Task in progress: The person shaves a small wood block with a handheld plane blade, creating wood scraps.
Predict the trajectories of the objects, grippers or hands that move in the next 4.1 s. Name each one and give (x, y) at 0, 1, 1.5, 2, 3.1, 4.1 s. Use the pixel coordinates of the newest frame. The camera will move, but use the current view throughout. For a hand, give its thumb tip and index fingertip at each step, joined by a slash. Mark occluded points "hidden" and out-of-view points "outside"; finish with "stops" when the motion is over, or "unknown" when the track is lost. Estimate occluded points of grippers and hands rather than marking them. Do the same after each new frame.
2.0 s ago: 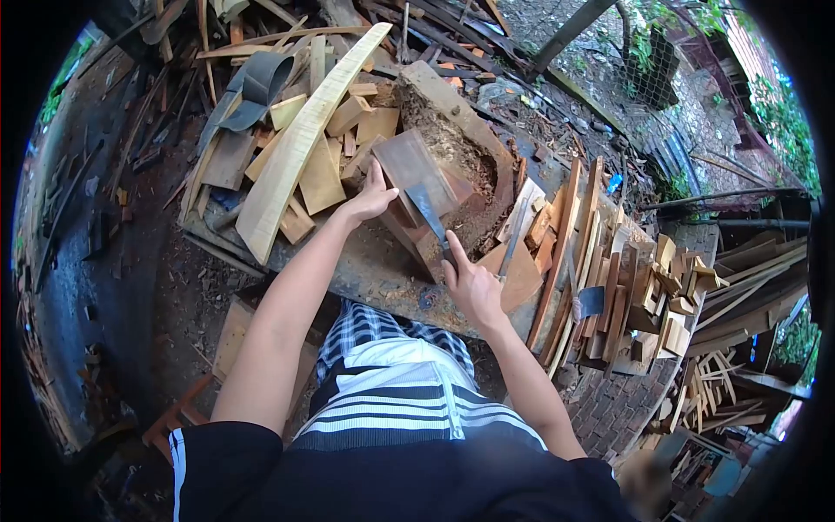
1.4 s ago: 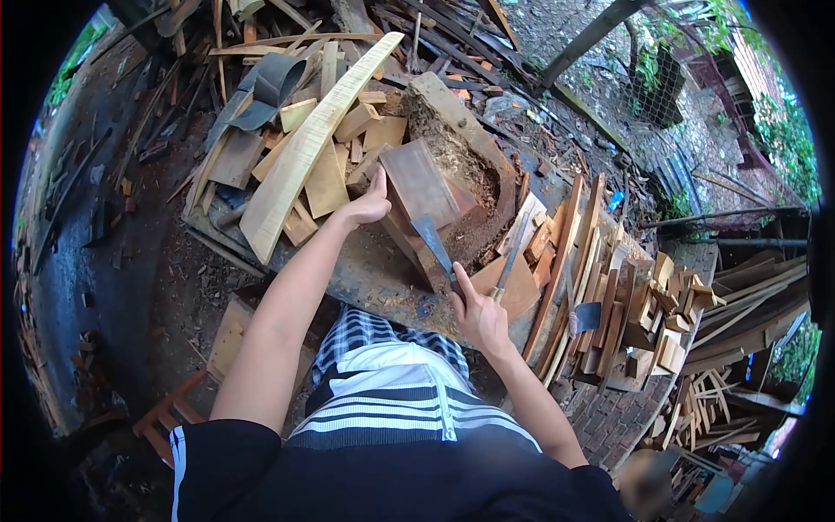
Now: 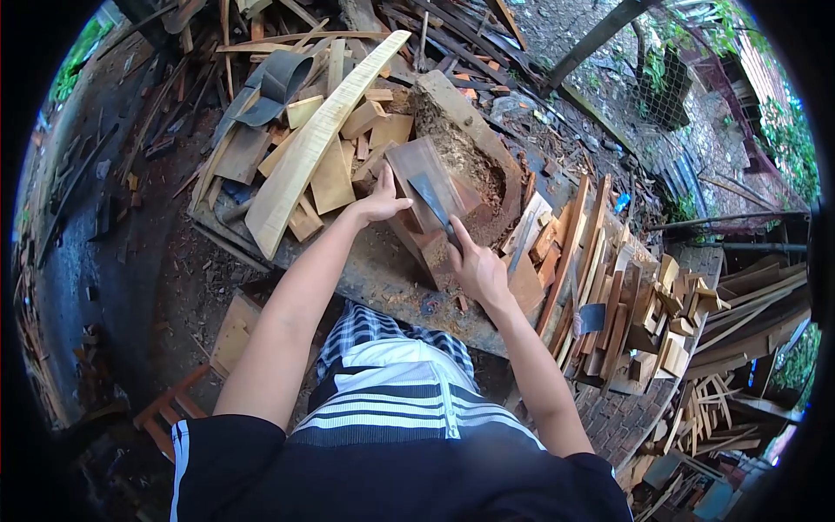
metal scraper blade with handle: (434, 205) (430, 183) (453, 203) (451, 187) (441, 182) (447, 210)
right hand: (450, 247)/(456, 216) (443, 225)/(451, 194) (462, 246)/(472, 217) (458, 226)/(467, 199) (448, 218)/(460, 189) (457, 253)/(468, 223)

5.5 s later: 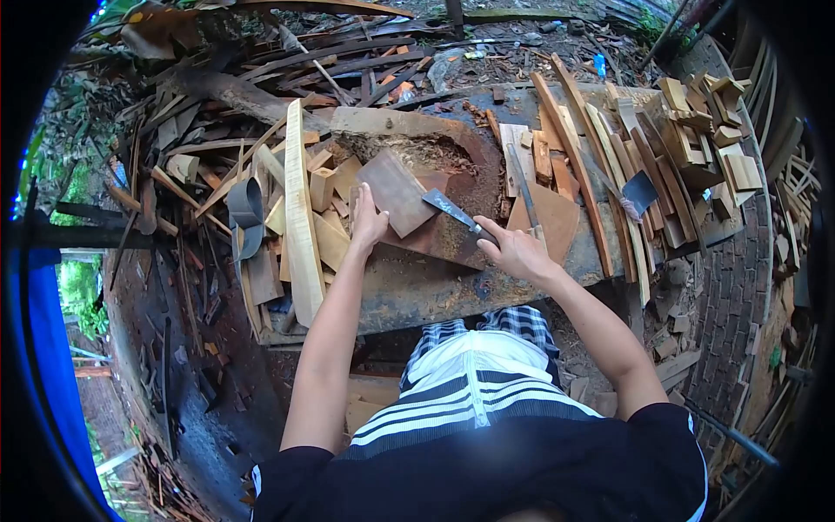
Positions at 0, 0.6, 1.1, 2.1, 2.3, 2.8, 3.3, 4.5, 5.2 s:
small brown wood block: (397, 192) (392, 189) (388, 187) (378, 194) (376, 200) (391, 203) (403, 199) stops
metal scraper blade with handle: (453, 210) (450, 205) (454, 203) (486, 207) (474, 206) (433, 205) (441, 223) (434, 203) (431, 203)
left hand: (391, 211)/(357, 184) (404, 198)/(365, 185) (402, 195)/(365, 183) (370, 226)/(348, 181) (384, 228)/(345, 204) (406, 225)/(366, 208) (394, 195)/(377, 182) (391, 184)/(374, 175) (391, 183)/(373, 174)
right hand: (483, 243)/(480, 216) (479, 245)/(478, 216) (483, 241)/(479, 211) (508, 245)/(510, 217) (499, 243)/(499, 214) (455, 233)/(454, 208) (472, 258)/(463, 242) (463, 236)/(459, 218) (461, 233)/(459, 216)

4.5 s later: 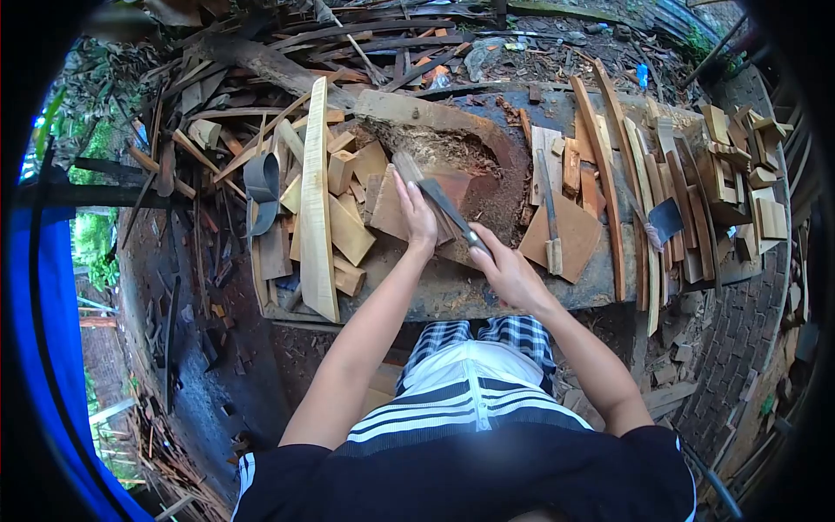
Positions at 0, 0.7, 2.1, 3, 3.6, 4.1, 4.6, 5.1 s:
metal scraper blade with handle: (450, 210) (447, 211) (447, 212) (436, 194) (432, 188) (441, 197) (431, 180) (450, 209)
right hand: (475, 251)/(475, 229) (473, 249)/(474, 227) (471, 250)/(472, 229) (458, 231)/(459, 212) (456, 222)/(455, 208) (463, 216)/(452, 212) (456, 201)/(444, 195) (475, 231)/(465, 225)

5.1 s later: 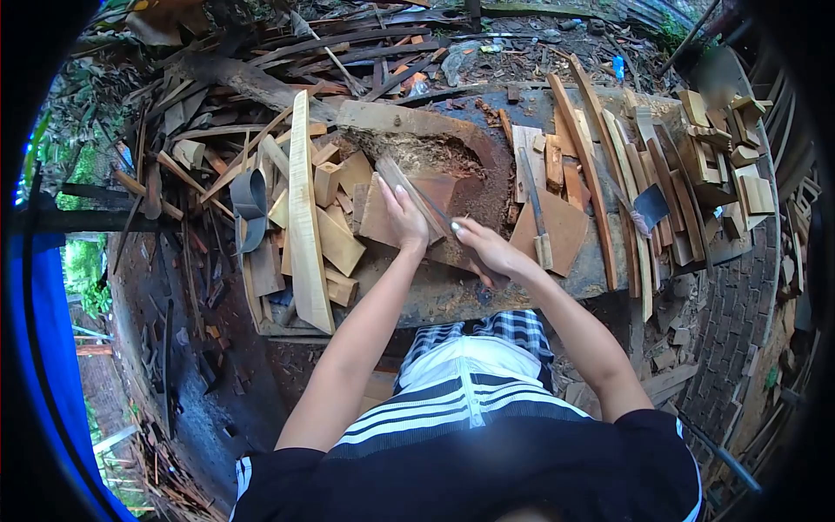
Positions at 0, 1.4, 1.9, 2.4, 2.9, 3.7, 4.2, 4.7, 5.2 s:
small brown wood block: (411, 200) (385, 214) stops
metal scraper blade with handle: (437, 211) (405, 225) (394, 221) (380, 216) (375, 222) (427, 226) (416, 219) (398, 208) (384, 207)
left hand: (399, 185)/(377, 175) (378, 221)/(349, 221) (385, 225)/(350, 221) (390, 232)/(351, 222) (397, 236)/(354, 220) (409, 250)/(356, 209) stops
right hand: (463, 231)/(453, 227) (440, 259)/(432, 226) (426, 250)/(417, 217) (409, 243)/(403, 213) (404, 248)/(399, 218) (458, 261)/(453, 227) (451, 250)/(443, 220) (429, 235)/(421, 203) (412, 233)/(405, 204)

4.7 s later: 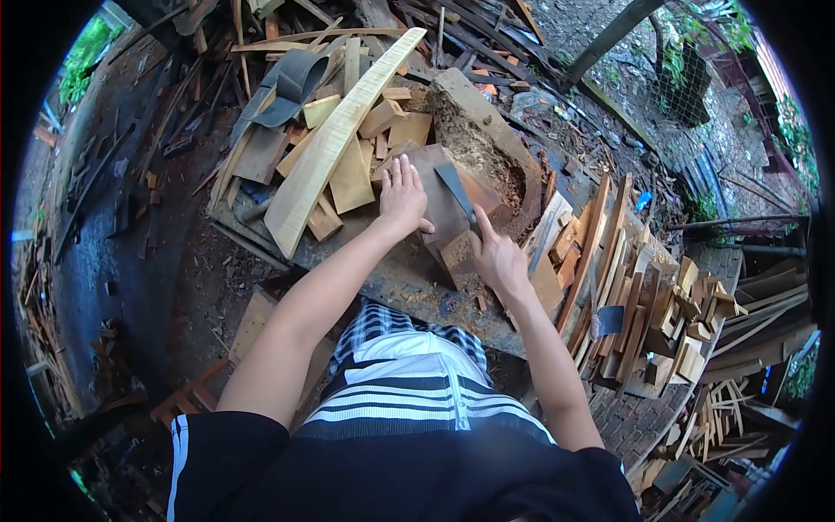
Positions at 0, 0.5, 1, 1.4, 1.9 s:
metal scraper blade with handle: (459, 194) (446, 184) stops
right hand: (471, 236)/(480, 205) (455, 223)/(465, 196) (456, 219)/(467, 193) stops

